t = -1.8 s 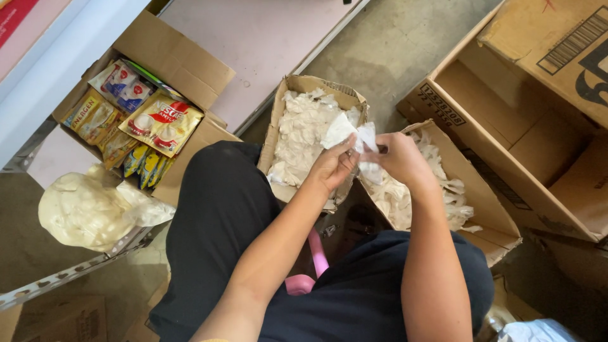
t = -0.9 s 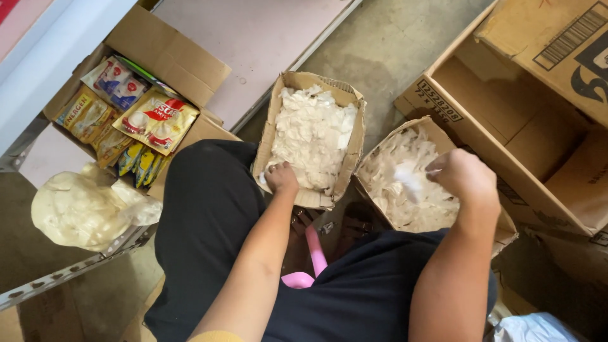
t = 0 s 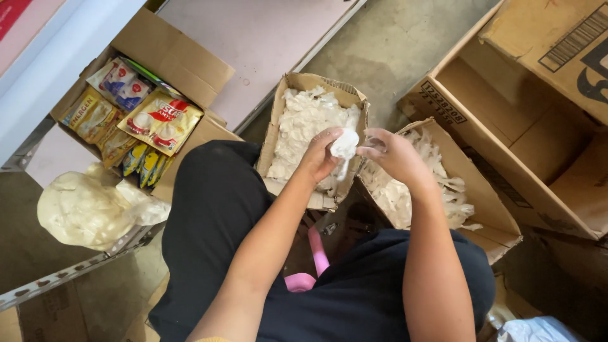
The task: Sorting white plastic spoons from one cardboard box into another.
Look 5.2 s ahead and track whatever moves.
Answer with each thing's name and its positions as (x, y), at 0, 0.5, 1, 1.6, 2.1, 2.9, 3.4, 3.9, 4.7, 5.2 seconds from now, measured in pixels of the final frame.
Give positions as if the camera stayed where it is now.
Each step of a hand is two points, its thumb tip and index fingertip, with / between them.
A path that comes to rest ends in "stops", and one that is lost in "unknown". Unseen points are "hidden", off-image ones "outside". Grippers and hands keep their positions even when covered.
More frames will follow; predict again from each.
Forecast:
bunch of small white plastic packets: (345, 144) (363, 136) (372, 138) (350, 141) (374, 126) (358, 155) (357, 144) (348, 139) (409, 187) hidden
left hand: (337, 132)/(342, 130) (334, 135)/(332, 136) (342, 134)/(344, 121) (333, 133)/(345, 130) (283, 156)/(276, 151) (319, 127)/(312, 127) (339, 128)/(335, 120) (330, 124)/(332, 117) (310, 153)/(306, 147) (325, 152)/(325, 142)
right hand: (358, 151)/(369, 133) (369, 141)/(375, 135) (373, 145)/(378, 140) (370, 133)/(373, 127) (375, 131)/(375, 124) (358, 147)/(362, 131) (359, 142)/(361, 139) (355, 139)/(357, 138) (440, 187)/(432, 175) (409, 168)/(412, 154)

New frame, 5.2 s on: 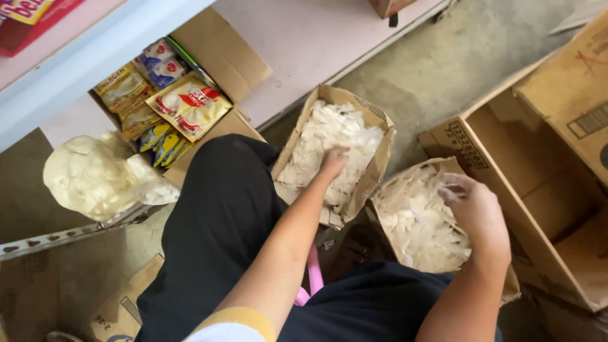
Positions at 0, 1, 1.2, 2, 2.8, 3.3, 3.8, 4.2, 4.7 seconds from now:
bunch of small white plastic packets: hidden (391, 153) (393, 156) (412, 163) (401, 168) (405, 156) (399, 157) (430, 173) hidden
left hand: (348, 159)/(350, 150) (379, 146)/(381, 142) (367, 134)/(382, 136) (312, 141)/(311, 138) (368, 138)/(374, 134) (386, 141)/(389, 131) (375, 137)/(384, 148) (356, 142)/(361, 150) (329, 195)/(325, 178)
right hand: (442, 190)/(447, 177) (400, 151)/(400, 145) (400, 154)/(397, 146) (423, 168)/(417, 152) (401, 169)/(406, 148) (405, 160)/(405, 153) (404, 163)/(405, 156) (435, 181)/(434, 175) (464, 175)/(478, 164)

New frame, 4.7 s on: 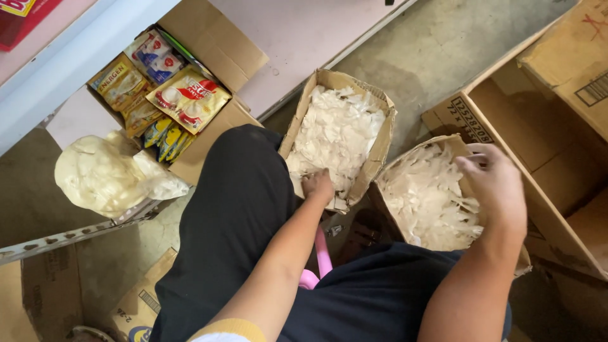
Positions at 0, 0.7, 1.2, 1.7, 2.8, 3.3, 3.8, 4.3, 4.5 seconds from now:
bunch of small white plastic packets: hidden (334, 144) (380, 138) (377, 161) (401, 152) (377, 153) (373, 146) (381, 148) (378, 148)
left hand: (327, 186)/(322, 170) (338, 149)/(335, 146) (367, 136)/(376, 111) (380, 136)/(376, 146) (342, 145)/(330, 135) (371, 141)/(376, 130) (374, 131)/(365, 134) (370, 117)/(373, 134) (352, 119)/(369, 129)
right hand: (459, 159)/(473, 148) (416, 162)/(427, 144) (385, 158)/(385, 147) (384, 168)/(396, 169) (405, 154)/(408, 143) (378, 161)/(380, 147) (368, 163)/(378, 146) (390, 161)/(391, 156) (397, 156)/(396, 151)

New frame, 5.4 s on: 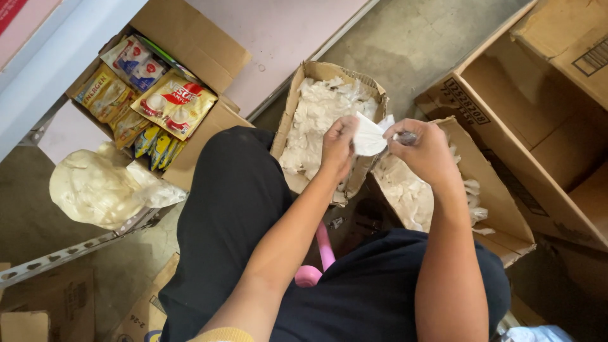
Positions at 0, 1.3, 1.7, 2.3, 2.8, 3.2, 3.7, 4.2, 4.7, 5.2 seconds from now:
bunch of small white plastic packets: hidden hidden hidden (379, 116) (362, 91) (326, 59) (323, 77) (362, 117) (354, 128) (348, 134)
left hand: (358, 120)/(360, 122) (321, 173)/(315, 171) (319, 166)/(318, 166) (392, 105)/(392, 99) (361, 104)/(364, 98) (336, 74)/(335, 67) (329, 82)/(331, 77) (351, 125)/(346, 111) (351, 140)/(344, 128) (342, 135)/(338, 121)
right hand: (389, 144)/(387, 137) (436, 160)/(426, 143) (425, 159)/(415, 141) (371, 134)/(372, 128) (350, 124)/(353, 119) (345, 164)/(342, 158) (314, 166)/(317, 166) (365, 122)/(367, 127) (340, 146)/(344, 128) (333, 155)/(348, 141)

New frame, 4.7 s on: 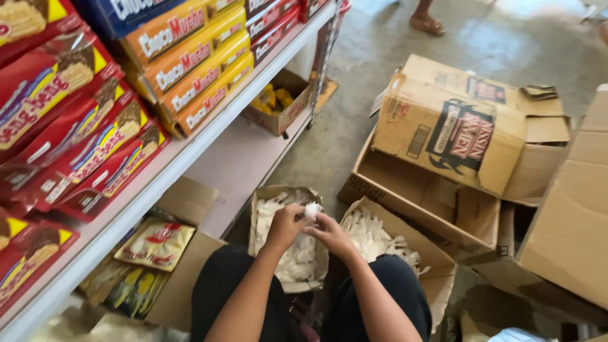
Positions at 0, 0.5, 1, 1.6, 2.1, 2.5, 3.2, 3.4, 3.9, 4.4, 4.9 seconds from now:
bunch of small white plastic packets: (312, 212) (309, 218) (306, 215) (306, 215) (311, 223) (309, 228) (403, 223) (406, 234) hidden hidden hidden
left hand: (313, 219)/(305, 214) (307, 217)/(301, 210) (304, 215)/(303, 212) (305, 212)/(306, 204) (307, 227)/(306, 219) (311, 221)/(310, 216) (297, 197)/(294, 195) (300, 194)/(298, 191) (309, 185)/(308, 184) (309, 209)/(309, 207) (318, 212)/(309, 203)
right hand: (307, 226)/(305, 214) (303, 237)/(309, 225) (309, 233)/(310, 214) (308, 241)/(306, 235) (304, 237)/(303, 227) (305, 234)/(303, 237) (401, 219)/(397, 220) (407, 220)/(419, 215) (317, 237)/(311, 231) (296, 256)/(298, 248) (323, 212)/(324, 207)

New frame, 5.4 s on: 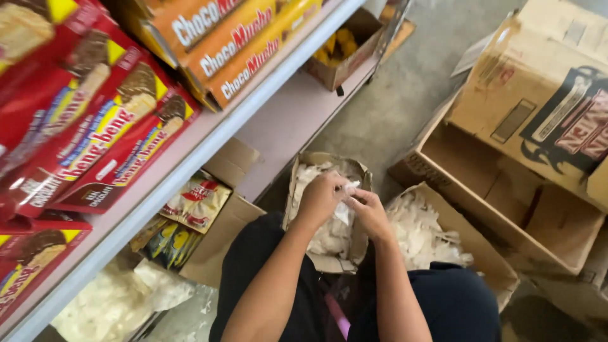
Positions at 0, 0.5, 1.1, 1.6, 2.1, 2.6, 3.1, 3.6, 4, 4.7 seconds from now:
bunch of small white plastic packets: (346, 197) (322, 172) (313, 182) (359, 208) (349, 193) (341, 193) (348, 193) (352, 192) (350, 187) (373, 192)
left hand: (350, 192)/(347, 187) (329, 175)/(327, 169) (311, 170)/(317, 169) (364, 208)/(359, 192) (351, 195)/(351, 187) (338, 185)/(339, 176) (349, 193)/(351, 186) (358, 193)/(356, 187) (349, 175)/(363, 177) (370, 213)/(370, 192)
right hand: (346, 201)/(341, 199) (324, 254)/(326, 251) (331, 208)/(329, 204) (365, 195)/(365, 185) (346, 203)/(342, 195) (338, 225)/(344, 217) (337, 208)/(337, 198) (342, 208)/(346, 187) (345, 199)/(345, 193) (370, 188)/(369, 185)

